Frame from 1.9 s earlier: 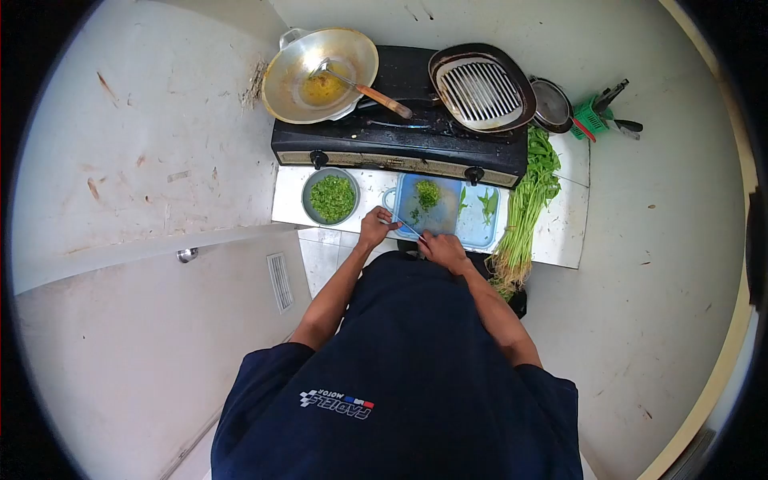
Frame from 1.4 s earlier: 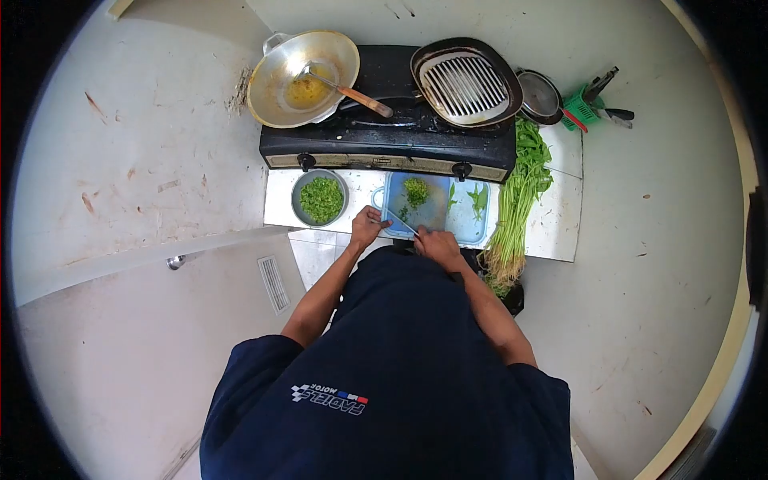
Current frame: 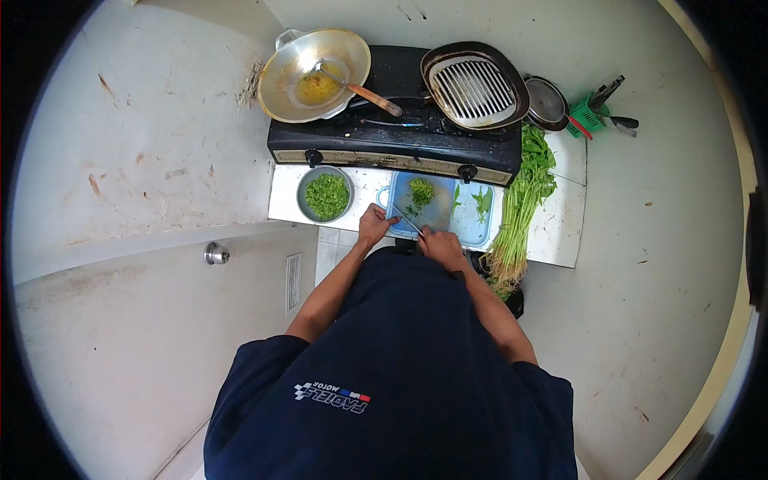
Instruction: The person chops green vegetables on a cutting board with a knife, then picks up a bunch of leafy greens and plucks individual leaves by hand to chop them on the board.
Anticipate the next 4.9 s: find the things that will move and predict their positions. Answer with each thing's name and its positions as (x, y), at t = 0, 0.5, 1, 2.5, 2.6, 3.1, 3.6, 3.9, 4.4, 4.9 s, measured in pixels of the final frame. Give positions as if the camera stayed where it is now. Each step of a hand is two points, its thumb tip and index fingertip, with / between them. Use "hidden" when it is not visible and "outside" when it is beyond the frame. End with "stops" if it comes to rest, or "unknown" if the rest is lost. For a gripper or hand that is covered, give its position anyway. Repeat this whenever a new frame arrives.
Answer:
red-handled kitchen knife: (414, 226) (410, 226) (412, 229) (433, 230) (432, 220) (432, 209) (444, 230) (467, 242) (493, 265) (506, 255)
left hand: (400, 219)/(383, 216) (398, 219)/(383, 214) (397, 221)/(383, 216) (380, 227)/(376, 205) (377, 230)/(373, 210) (403, 227)/(405, 199) (411, 217)/(412, 196) (432, 216)/(437, 202) (475, 220)/(486, 214) (476, 211)/(486, 209)
right hand: (419, 239)/(428, 232) (415, 238)/(424, 233) (417, 240)/(426, 235) (442, 238)/(452, 235) (441, 229)/(450, 226) (441, 223)/(450, 219) (451, 245)/(459, 243) (470, 257)/(477, 257) (490, 270)/(492, 273) (504, 260)/(508, 263)

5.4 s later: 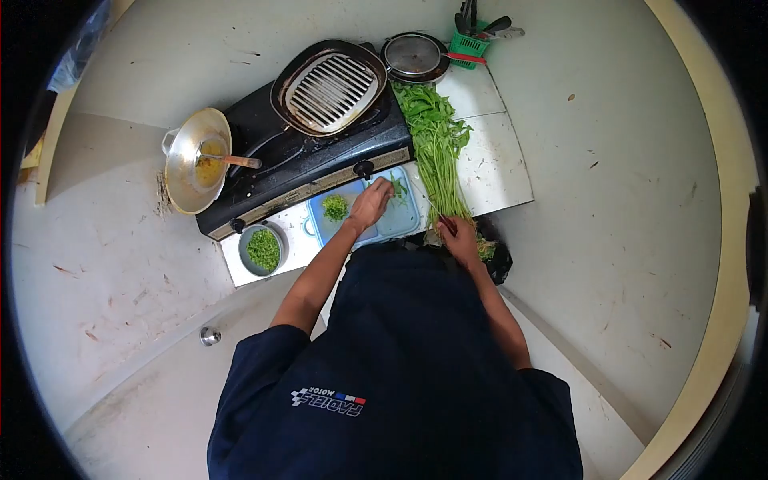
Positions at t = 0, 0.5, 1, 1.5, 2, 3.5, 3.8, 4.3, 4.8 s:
red-handled kitchen knife: (436, 210) (439, 211) (438, 210) (431, 198) (413, 170) (339, 201) (329, 204) (318, 223) (319, 232)
green leaf with stem: (395, 186) (396, 187) (394, 186) (382, 193) (401, 192) (347, 224) (337, 228) (324, 248) (319, 254)
left hand: (390, 195)/(391, 193) (393, 199)/(396, 193) (392, 198)/(394, 195) (379, 194)/(381, 191) (397, 205)/(402, 194) (338, 232)/(345, 232) (327, 235)/(333, 236) (316, 252)/(321, 254) (308, 256)/(313, 255)
right hand: (440, 223)/(446, 223) (443, 223)/(449, 223) (442, 224)/(449, 224) (436, 216)/(441, 218) (410, 193)/(415, 195) (348, 225)/(350, 219) (336, 228)/(339, 222) (319, 246)/(324, 241) (315, 252)/(319, 253)

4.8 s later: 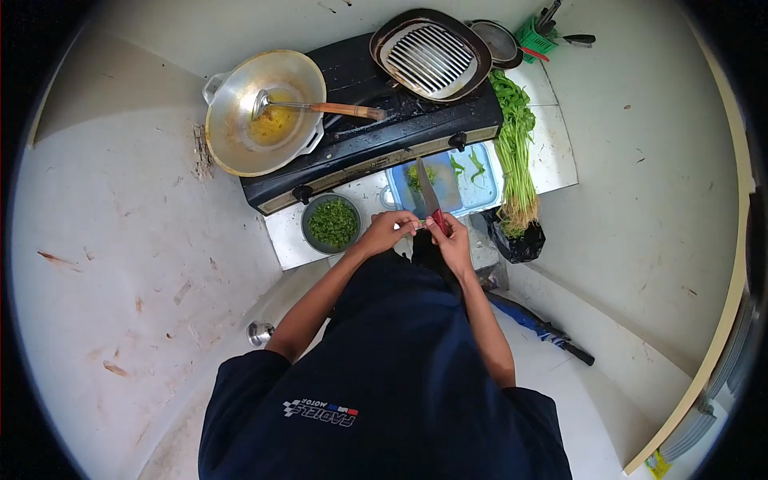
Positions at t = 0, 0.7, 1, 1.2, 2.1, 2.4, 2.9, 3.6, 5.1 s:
red-handled kitchen knife: (431, 199) (447, 173) (454, 174) (461, 171) (437, 182) (444, 182) (443, 204) stops
green leaf with stem: (421, 224) (443, 202) (456, 202) (459, 200) (444, 209) (414, 205) stops
left hand: (414, 225)/(418, 226) (438, 207)/(439, 207) (453, 207)/(454, 204) (458, 206)/(457, 203) (443, 215)/(448, 216) (415, 214)/(414, 214) (414, 208)/(413, 202) stops
right hand: (428, 220)/(428, 222) (449, 198)/(446, 199) (460, 197)/(458, 198) (466, 193)/(463, 193) (448, 200)/(450, 198) (454, 200)/(457, 197) (454, 214)/(457, 211) stops

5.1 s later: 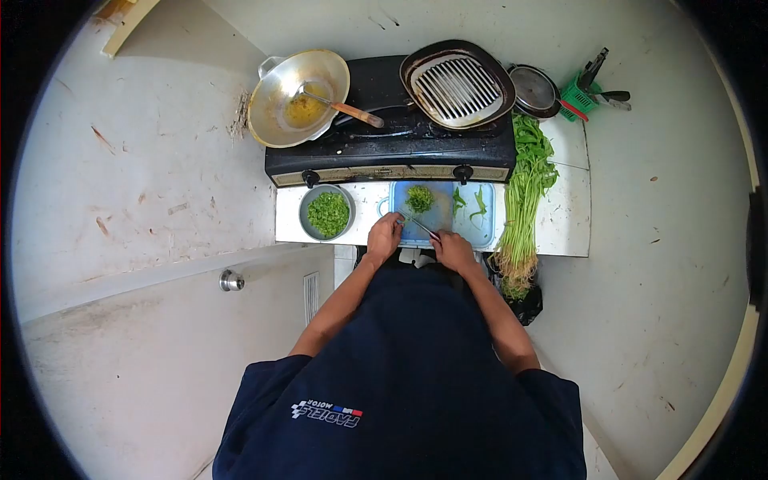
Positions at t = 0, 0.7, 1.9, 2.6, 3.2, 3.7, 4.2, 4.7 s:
right hand: (432, 240)/(439, 238) (428, 241)/(435, 238) (427, 242)/(432, 240) (427, 243)/(435, 243) (421, 245)/(432, 244) (426, 246)/(436, 245) (418, 246)/(429, 244) (419, 250)/(430, 251)

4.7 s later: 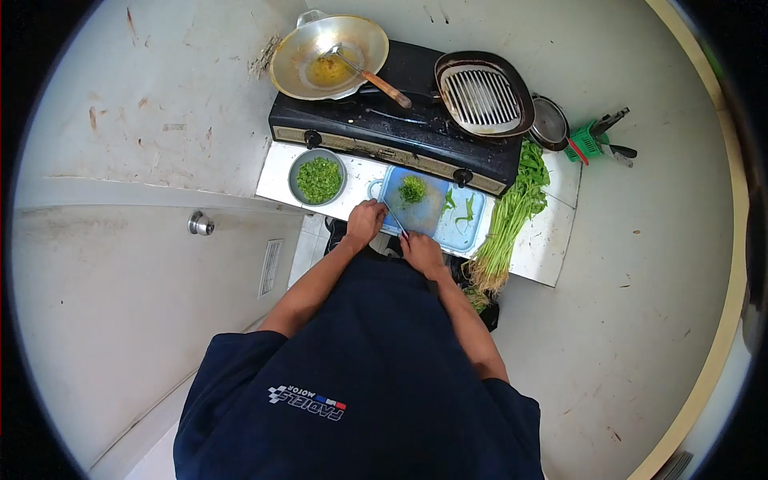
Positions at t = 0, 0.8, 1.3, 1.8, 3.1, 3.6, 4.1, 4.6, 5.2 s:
green leaf with stem: (388, 211) (387, 212) (387, 214) (386, 213) (402, 206) stops

